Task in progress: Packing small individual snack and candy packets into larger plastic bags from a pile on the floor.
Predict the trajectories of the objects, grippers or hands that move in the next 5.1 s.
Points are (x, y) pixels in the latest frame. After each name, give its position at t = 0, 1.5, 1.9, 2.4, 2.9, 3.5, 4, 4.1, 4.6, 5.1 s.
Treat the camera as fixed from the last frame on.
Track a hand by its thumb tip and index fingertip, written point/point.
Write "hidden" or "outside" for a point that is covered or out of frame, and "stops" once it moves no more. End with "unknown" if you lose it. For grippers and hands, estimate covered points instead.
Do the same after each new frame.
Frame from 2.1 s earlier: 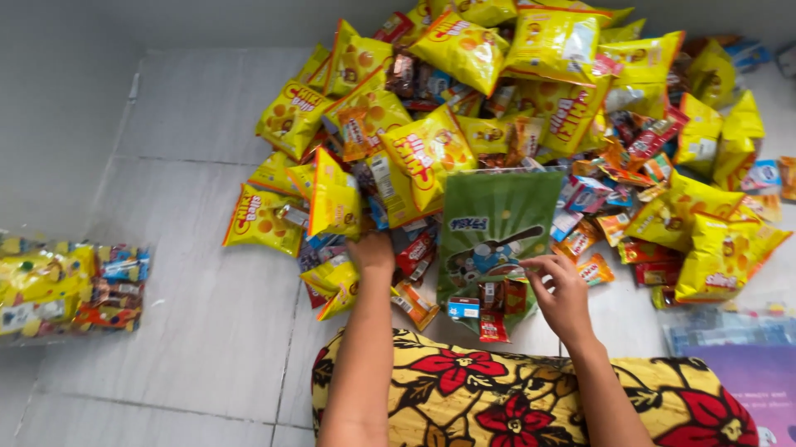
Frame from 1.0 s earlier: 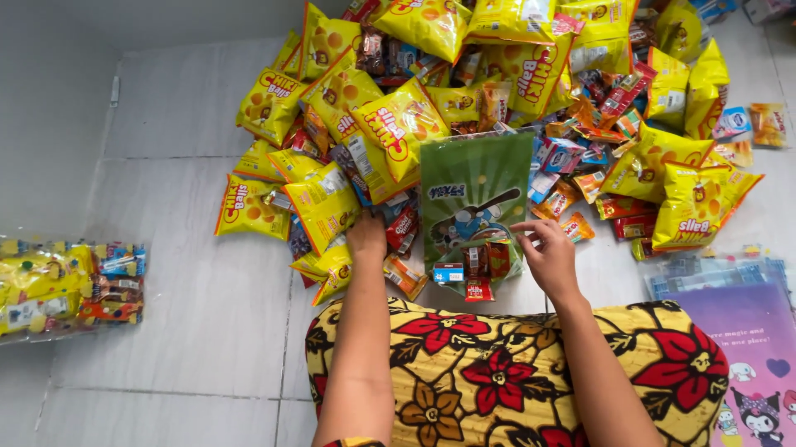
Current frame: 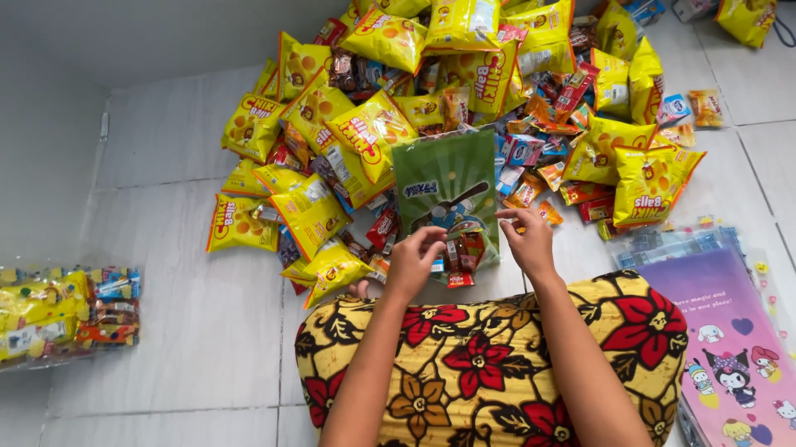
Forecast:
green Doraemon plastic bag: (446, 201) (445, 204) (446, 199) (448, 194) (447, 195) (453, 198) (452, 195) (453, 195) (454, 197) (441, 175)
left hand: (441, 245)/(446, 232) (385, 203)/(384, 199) (387, 218)/(381, 213) (400, 256)/(403, 250) (407, 266)/(409, 260) (412, 259)/(412, 257) (413, 254)/(410, 250) (416, 259)/(411, 250) (413, 258)/(411, 258) (403, 234)/(398, 237)
right hand: (503, 223)/(497, 212) (530, 114)/(529, 108) (484, 236)/(486, 229) (496, 240)/(486, 229) (494, 250)/(494, 243) (504, 246)/(503, 242) (502, 237)/(502, 235) (500, 238)/(501, 236) (504, 242)/(502, 240) (511, 218)/(512, 219)

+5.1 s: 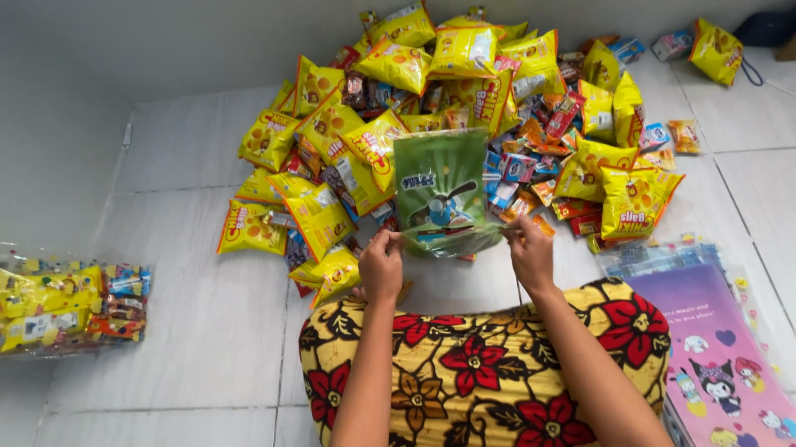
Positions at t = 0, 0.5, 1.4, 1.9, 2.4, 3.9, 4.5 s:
green Doraemon plastic bag: (442, 192) (451, 204) (468, 239) (458, 262) (439, 198) (421, 175) (410, 197)
left hand: (406, 243)/(401, 245) (397, 218)/(397, 217) (406, 215)/(406, 219) (429, 292)/(419, 265) (439, 253)/(430, 265) (425, 238)/(411, 229) (432, 257)/(411, 239)
right hand: (505, 233)/(507, 234) (526, 202)/(527, 206) (556, 190)/(559, 190) (486, 296)/(493, 259) (461, 253)/(468, 243) (475, 230)/(468, 230) (476, 226)/(464, 226)

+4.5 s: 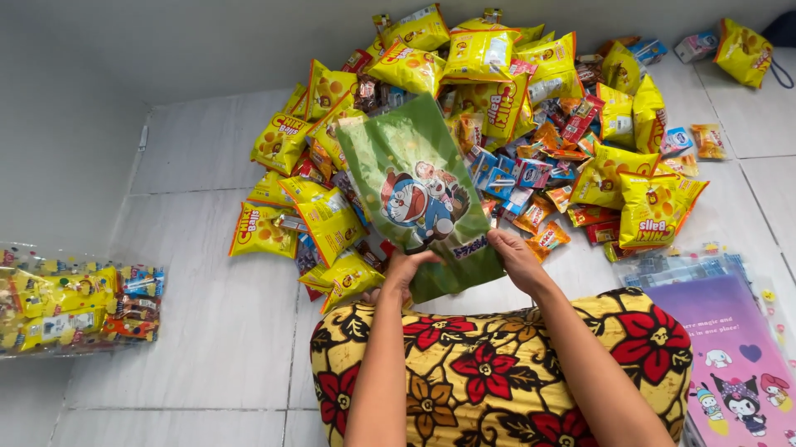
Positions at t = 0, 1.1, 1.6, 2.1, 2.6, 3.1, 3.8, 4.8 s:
green Doraemon plastic bag: (420, 199) (433, 190) (444, 202) (446, 212) (457, 215) (443, 220) (459, 249) (470, 269)
left hand: (443, 260)/(422, 242) (451, 250)/(433, 229) (452, 249)/(449, 241) (439, 243)/(437, 250) (457, 258)/(452, 274) (427, 238)/(430, 247) (421, 236)/(423, 229) (419, 223)/(427, 225)
right hand: (488, 230)/(476, 229) (496, 239)/(490, 230) (518, 228)/(517, 229) (509, 233)/(505, 234) (542, 224)/(538, 225) (507, 248)/(507, 241) (517, 232)/(521, 217) (532, 217)/(518, 213)

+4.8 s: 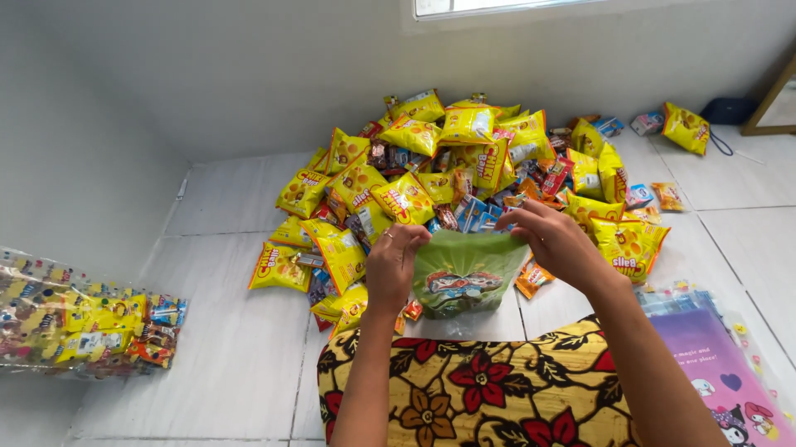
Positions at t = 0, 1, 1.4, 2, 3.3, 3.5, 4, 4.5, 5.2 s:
green Doraemon plastic bag: (464, 273) (470, 274) (466, 258) (463, 260) (472, 277) (474, 276) (475, 265) (468, 263) (321, 196)
yellow Chiki Balls packet: (342, 258) (342, 258) (343, 258) (344, 257) (471, 234) (472, 258) hidden hidden hidden
left hand: (423, 237)/(429, 239) (441, 264)/(439, 269) (332, 279)/(311, 287) (339, 270)/(328, 277) (450, 229)/(439, 225) (457, 241)/(448, 240) (448, 318)/(429, 232) (438, 280)/(432, 278) (295, 232)/(292, 241)
right hand: (510, 229)/(500, 227) (497, 216)/(496, 214) (505, 234)/(492, 204) (502, 236)/(492, 214) (531, 224)/(536, 204) (530, 222)/(537, 205) (531, 219)/(536, 207) (514, 277)/(525, 259) (481, 315)/(483, 302)

